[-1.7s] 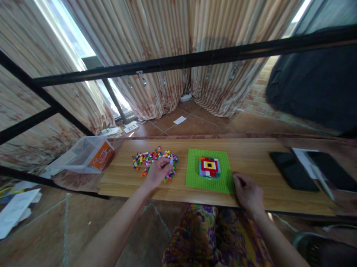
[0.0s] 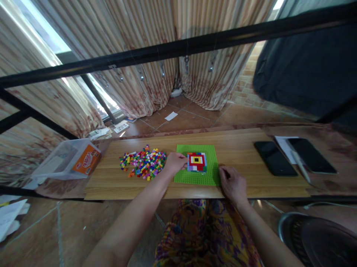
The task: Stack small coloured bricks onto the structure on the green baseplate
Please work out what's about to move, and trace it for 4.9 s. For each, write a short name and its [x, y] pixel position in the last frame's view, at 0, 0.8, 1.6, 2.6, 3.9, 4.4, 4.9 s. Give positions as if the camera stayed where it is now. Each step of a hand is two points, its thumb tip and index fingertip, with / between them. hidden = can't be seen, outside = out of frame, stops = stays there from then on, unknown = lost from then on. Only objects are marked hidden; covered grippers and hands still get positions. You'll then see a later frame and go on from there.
left hand: [189, 160]/[189, 161] [185, 160]/[188, 158] [190, 165]/[191, 151] [134, 184]/[136, 177] [141, 171]/[140, 169] [193, 180]/[192, 177] [199, 179]/[195, 177]
right hand: [221, 170]/[218, 171] [221, 169]/[218, 169] [204, 165]/[201, 156] [221, 174]/[221, 170] [221, 172]/[218, 170] [198, 183]/[198, 175] [199, 180]/[196, 177]

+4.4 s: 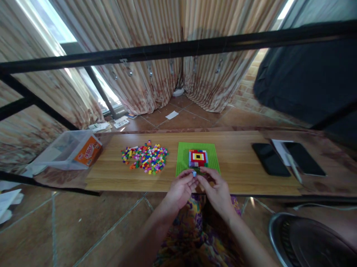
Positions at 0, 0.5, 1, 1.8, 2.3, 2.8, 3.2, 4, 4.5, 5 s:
small light blue brick: [195, 174] [198, 173] [198, 165] stops
left hand: [194, 174]/[193, 172] [200, 173]/[195, 172] [196, 174]/[197, 166] [198, 176]/[199, 164] [199, 179]/[199, 165] [197, 182]/[197, 167] [161, 177]/[162, 168] [146, 166]/[148, 162] [153, 151]/[157, 151] [163, 152]/[166, 153]
right hand: [199, 177]/[199, 170] [199, 175]/[197, 172] [201, 166]/[198, 155] [201, 167]/[199, 164] [201, 169]/[199, 166] [202, 170]/[199, 164] [218, 177]/[216, 171] [223, 176]/[221, 171] stops

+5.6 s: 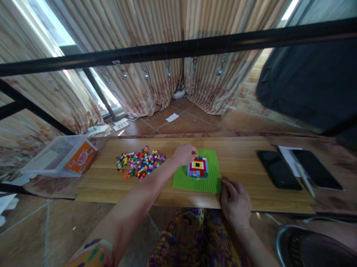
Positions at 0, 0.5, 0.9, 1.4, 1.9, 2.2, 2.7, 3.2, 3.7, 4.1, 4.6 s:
small yellow brick: hidden hidden hidden hidden hidden hidden hidden hidden hidden [171, 147] [198, 156]
left hand: [195, 156]/[197, 157] [194, 157]/[198, 161] [195, 158]/[198, 160] [197, 158]/[197, 160] [198, 159]/[197, 159] [197, 159]/[197, 159] [158, 152]/[163, 154] [153, 154]/[157, 152] [154, 153]/[158, 152] [170, 149]/[173, 149] [196, 155]/[200, 156]
right hand: [225, 187]/[221, 182] [224, 187]/[221, 182] [224, 187]/[222, 182] [224, 187]/[222, 182] [225, 188]/[221, 182] [224, 188]/[221, 182] [228, 174]/[225, 172] stops

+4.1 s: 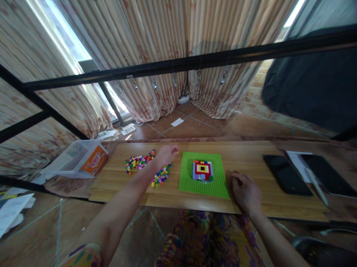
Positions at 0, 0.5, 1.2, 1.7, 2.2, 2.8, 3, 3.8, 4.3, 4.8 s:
small yellow brick: [177, 151] [203, 160] stops
left hand: [176, 153]/[178, 153] [202, 159]/[206, 160] [202, 161]/[205, 159] [202, 163]/[205, 161] [202, 163]/[204, 161] [186, 174]/[189, 171] [152, 193]/[155, 190] [124, 175]/[128, 170] [128, 174]/[129, 168] [129, 174]/[131, 167]
right hand: [234, 178]/[231, 176] [234, 177]/[231, 176] [235, 177]/[230, 176] [234, 177]/[230, 176] [235, 178]/[231, 176] [235, 177]/[231, 176] [234, 179]/[232, 175] [206, 180]/[217, 167] [159, 181]/[157, 181] [156, 182]/[155, 182]

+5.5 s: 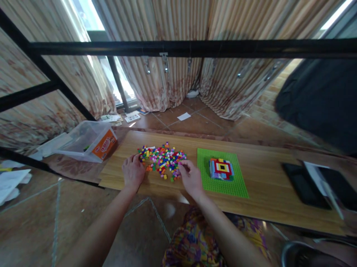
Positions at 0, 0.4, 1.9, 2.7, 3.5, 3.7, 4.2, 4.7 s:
small pink brick: [181, 162] [193, 165] hidden hidden hidden hidden hidden hidden
left hand: [139, 162]/[140, 156] [139, 162]/[140, 155] [139, 162]/[140, 156] [140, 162]/[140, 156] [142, 163]/[145, 158] [142, 164]/[146, 159] [141, 165]/[146, 165] [141, 165]/[145, 166]
right hand: [179, 164]/[178, 165] [194, 165]/[194, 167] [186, 169]/[186, 166] [184, 168]/[184, 167] [178, 164]/[175, 164] [170, 162]/[167, 162] [169, 161]/[165, 159] [166, 163]/[165, 163]

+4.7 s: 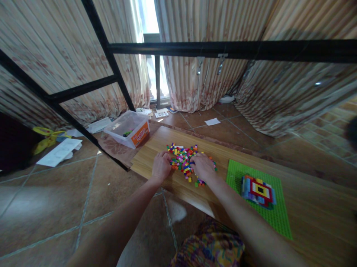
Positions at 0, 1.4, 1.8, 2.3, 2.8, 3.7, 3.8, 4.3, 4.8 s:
small dark blue brick: [192, 162] [288, 194] [275, 182] [268, 181] stops
right hand: [192, 165]/[191, 165] [284, 197]/[278, 189] [278, 185]/[268, 179] [272, 183]/[261, 179] [267, 179]/[263, 175] [282, 171]/[278, 171] [270, 167]/[266, 165] [191, 156]/[187, 156] [175, 154]/[173, 151]

